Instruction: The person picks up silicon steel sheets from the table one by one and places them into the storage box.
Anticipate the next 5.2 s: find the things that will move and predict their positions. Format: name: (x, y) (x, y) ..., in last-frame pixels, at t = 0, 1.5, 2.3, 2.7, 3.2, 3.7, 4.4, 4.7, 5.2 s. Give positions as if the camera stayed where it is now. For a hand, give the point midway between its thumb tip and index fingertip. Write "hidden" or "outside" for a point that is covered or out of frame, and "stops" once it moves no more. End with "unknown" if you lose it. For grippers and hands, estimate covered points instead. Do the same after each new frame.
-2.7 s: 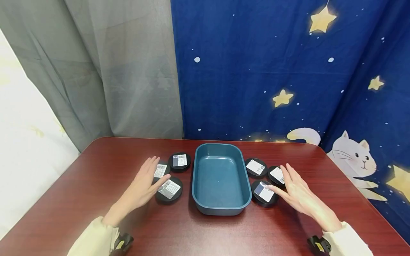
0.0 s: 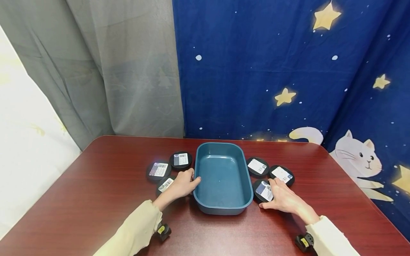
black round disc with white label: (265, 192) (265, 178) (258, 167) (250, 162) (237, 158) (227, 154) (222, 158) (221, 161) (221, 164)
right hand: (262, 194) (263, 178) (255, 168) (247, 162) (234, 158) (224, 154) (221, 159) (220, 161) (220, 166)

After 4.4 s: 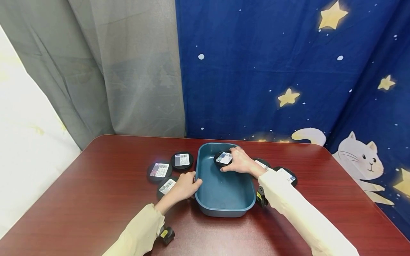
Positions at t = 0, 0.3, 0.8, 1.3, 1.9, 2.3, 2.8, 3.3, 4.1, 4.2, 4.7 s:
right hand: (223, 160) (222, 162) (222, 167) (222, 170) (223, 169) (228, 155) (244, 154) (268, 161) (286, 171) (286, 173) (282, 182)

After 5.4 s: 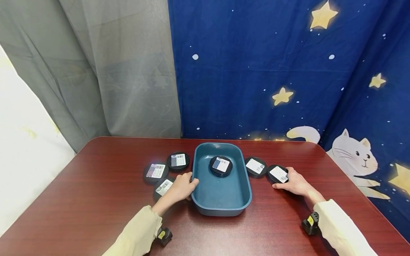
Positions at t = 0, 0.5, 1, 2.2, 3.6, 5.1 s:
black round disc with white label: (279, 175) (280, 175) (282, 173) (274, 163) (239, 151) (221, 157)
right hand: (277, 179) (279, 178) (281, 176) (271, 165) (237, 152) (218, 157)

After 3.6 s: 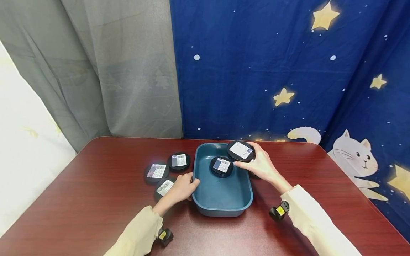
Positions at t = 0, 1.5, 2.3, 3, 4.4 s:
black round disc with white label: (241, 151) (222, 157) (221, 160) stops
right hand: (238, 153) (219, 158) (218, 161) (219, 163) (249, 151)

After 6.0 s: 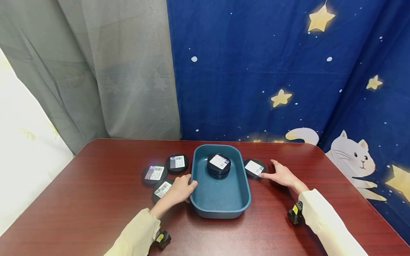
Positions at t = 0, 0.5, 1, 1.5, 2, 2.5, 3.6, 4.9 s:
black round disc with white label: (254, 169) (254, 169) (254, 169) (255, 169) (256, 167) (258, 166) (252, 152) (225, 153)
right hand: (263, 168) (256, 170) (251, 170) (253, 171) (254, 169) (257, 167) (251, 153) (223, 154)

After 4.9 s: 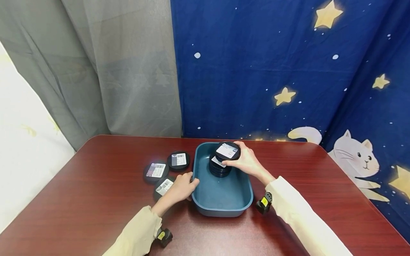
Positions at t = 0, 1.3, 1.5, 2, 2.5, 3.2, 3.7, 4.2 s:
black round disc with white label: (227, 151) (221, 157) stops
left hand: (193, 182) (193, 183) (193, 183) (193, 183) (193, 183) (191, 176) (160, 167) (147, 178)
right hand: (225, 152) (220, 158) (220, 159) (226, 153) (240, 167) (243, 183) stops

